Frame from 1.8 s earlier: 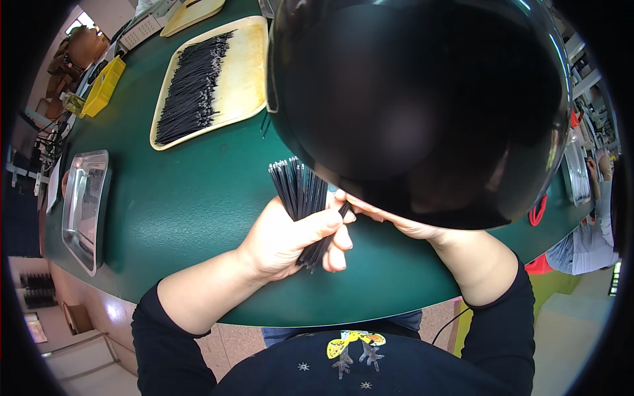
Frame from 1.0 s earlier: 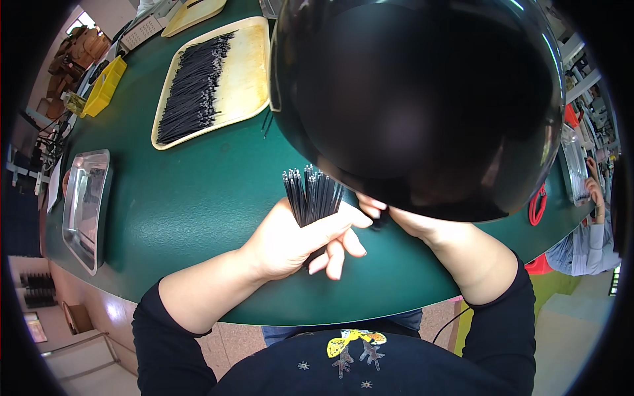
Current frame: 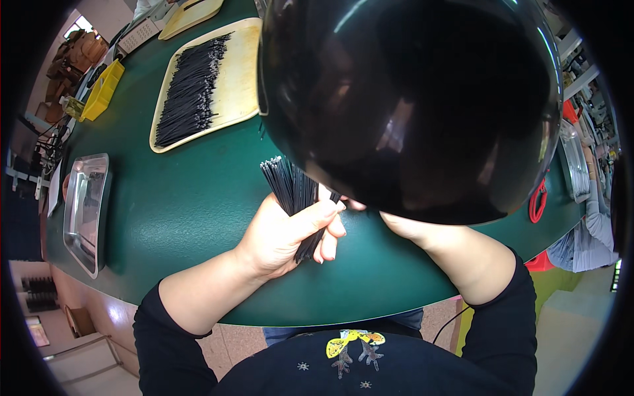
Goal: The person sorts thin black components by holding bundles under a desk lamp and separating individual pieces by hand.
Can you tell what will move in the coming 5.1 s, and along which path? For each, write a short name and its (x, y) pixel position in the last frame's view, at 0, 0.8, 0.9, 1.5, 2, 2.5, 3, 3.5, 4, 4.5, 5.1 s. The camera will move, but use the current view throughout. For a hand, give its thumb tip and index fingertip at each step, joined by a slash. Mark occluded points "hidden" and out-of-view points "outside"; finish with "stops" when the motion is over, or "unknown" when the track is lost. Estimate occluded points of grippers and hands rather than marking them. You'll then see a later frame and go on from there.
left hand: (335, 204)/(334, 222) (330, 205)/(334, 221) (333, 207)/(334, 222) (328, 201)/(329, 216) (332, 204)/(326, 222) (332, 204)/(327, 223) (319, 197)/(325, 211) (329, 204)/(325, 217) (325, 196)/(336, 204) (336, 202)/(338, 216) (328, 207)/(336, 218)
right hand: (355, 176)/(348, 173) (363, 198)/(360, 161) (361, 199)/(356, 169) (362, 191)/(360, 171) (359, 189)/(362, 178) (363, 188)/(360, 173) (377, 186)/(372, 180) (372, 184)/(364, 182) (351, 193)/(348, 200) (349, 191)/(348, 190) (362, 212)/(348, 196)

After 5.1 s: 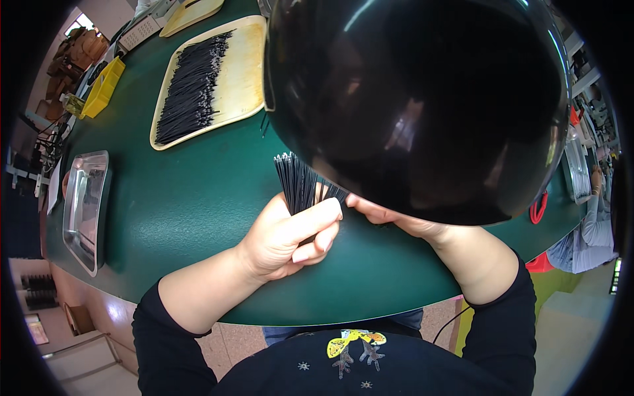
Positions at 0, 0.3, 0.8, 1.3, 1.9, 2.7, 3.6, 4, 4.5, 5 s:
bundle of thin black wires: (301, 192) (299, 193) (296, 192) (300, 193) (296, 193) (343, 240) (304, 183) (316, 202) (303, 204) (297, 203)
bundle of thin black wires: hidden hidden (381, 216) hidden hidden (344, 145) hidden hidden hidden hidden
left hand: (331, 205)/(338, 216) (336, 209)/(335, 217) (329, 203)/(326, 214) (333, 212)/(334, 209) (326, 200)/(332, 198) (360, 226)/(358, 225) (334, 184)/(349, 200) (352, 222)/(362, 222) (340, 221)/(339, 238) (337, 213)/(338, 239)
right hand: (364, 210)/(350, 194) (360, 201)/(351, 185) (368, 191)/(366, 165) (354, 195)/(347, 175) (348, 197)/(347, 198) (317, 155)/(322, 162) (277, 96)/(278, 112) (347, 199)/(336, 188) (366, 180)/(358, 152) (362, 187)/(360, 147)

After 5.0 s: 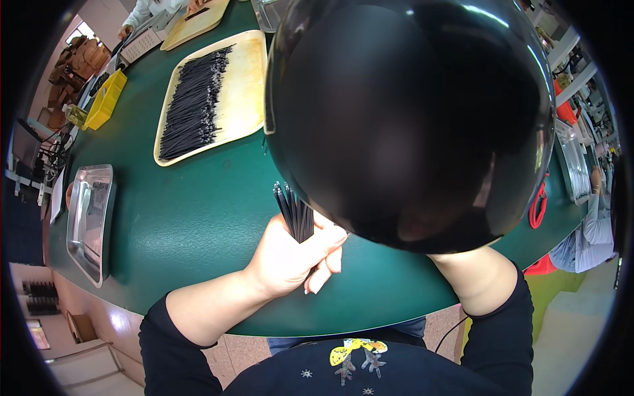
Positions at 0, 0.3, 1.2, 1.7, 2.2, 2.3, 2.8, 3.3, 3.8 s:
left hand: (338, 228)/(339, 254) (341, 232)/(340, 258) (334, 228)/(333, 253) (332, 226)/(324, 261) (334, 222)/(329, 261) (332, 222)/(329, 259) (331, 229)/(326, 259) (327, 226)/(320, 259) (333, 232)/(322, 266)
right hand: (362, 203)/(359, 165) (355, 214)/(361, 158) (373, 197)/(363, 174) (375, 218)/(358, 189) (355, 212)/(354, 166) (354, 215)/(355, 166) (356, 236)/(358, 183) (350, 225)/(352, 181) (365, 225)/(364, 196)

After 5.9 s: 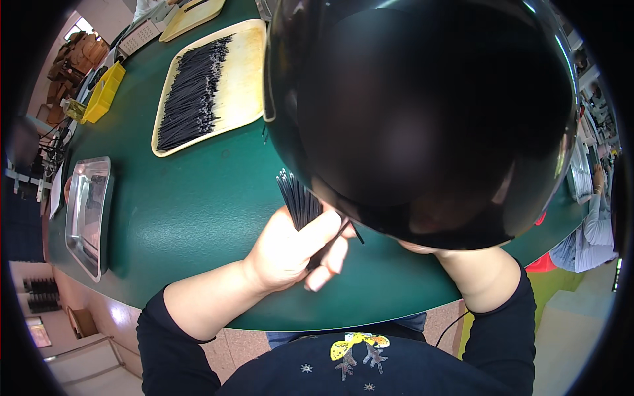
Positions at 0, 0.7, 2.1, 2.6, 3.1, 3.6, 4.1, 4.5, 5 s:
bundle of thin black wires: (303, 208) (308, 211) (300, 210) (303, 211) (333, 224) (309, 218) (302, 213) (301, 210) (321, 223)
left hand: (333, 217)/(351, 232) (337, 215)/(336, 248) (335, 216)/(338, 248) (334, 215)/(348, 238) (357, 235)/(361, 244) (342, 227)/(324, 258) (339, 215)/(333, 250) (333, 212)/(328, 256) (342, 224)/(362, 250)
right hand: (384, 201)/(380, 158) (365, 206)/(354, 186) (375, 200)/(366, 180) (358, 220)/(347, 200) (355, 206)/(348, 190) (358, 219)/(349, 191) (371, 184)/(367, 166) (372, 198)/(366, 186) (372, 189)/(362, 175)

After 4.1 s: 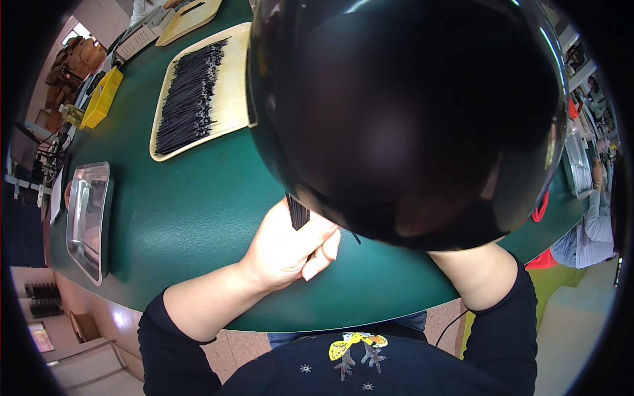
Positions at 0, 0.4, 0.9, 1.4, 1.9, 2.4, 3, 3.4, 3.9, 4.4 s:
bundle of thin black wires: (298, 215) (296, 212) (317, 224) (300, 216) (298, 217) (297, 213) (302, 215) stops
left hand: (334, 215)/(329, 251) (328, 213)/(325, 256) (337, 224)/(358, 250) (336, 215)/(320, 256) (338, 221)/(319, 257) (333, 214)/(317, 253) (332, 218)/(346, 242) (335, 221)/(358, 245) (337, 219)/(324, 258) (340, 224)/(337, 245)
right hand: (366, 185)/(362, 167) (367, 198)/(361, 186) (366, 189)/(356, 175) (374, 207)/(368, 191) (349, 214)/(342, 191) (360, 205)/(352, 176) (360, 204)/(351, 178) (377, 168)/(370, 142) (360, 201)/(350, 182) (359, 206)/(348, 193)

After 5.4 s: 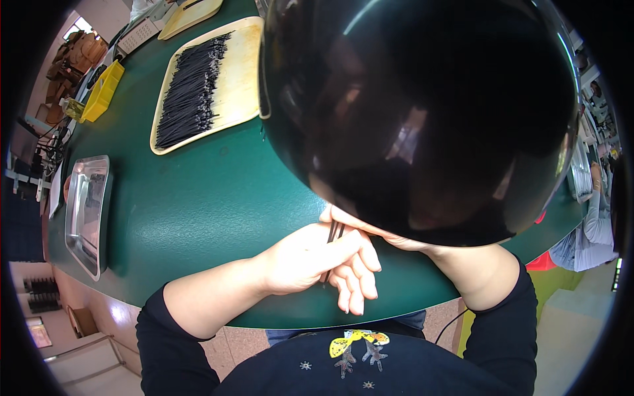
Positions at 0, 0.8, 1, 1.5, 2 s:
bundle of thin black wires: hidden hidden (338, 156) (179, 77) (171, 72)
left hand: (353, 238)/(370, 264) (339, 200)/(313, 177) (329, 201)/(321, 177) (331, 205)/(331, 194) (330, 196)/(331, 192)
right hand: (383, 154)/(381, 115) (362, 159)/(358, 173) (332, 146)/(340, 150) (186, 96)/(199, 74) (262, 105)/(263, 86)

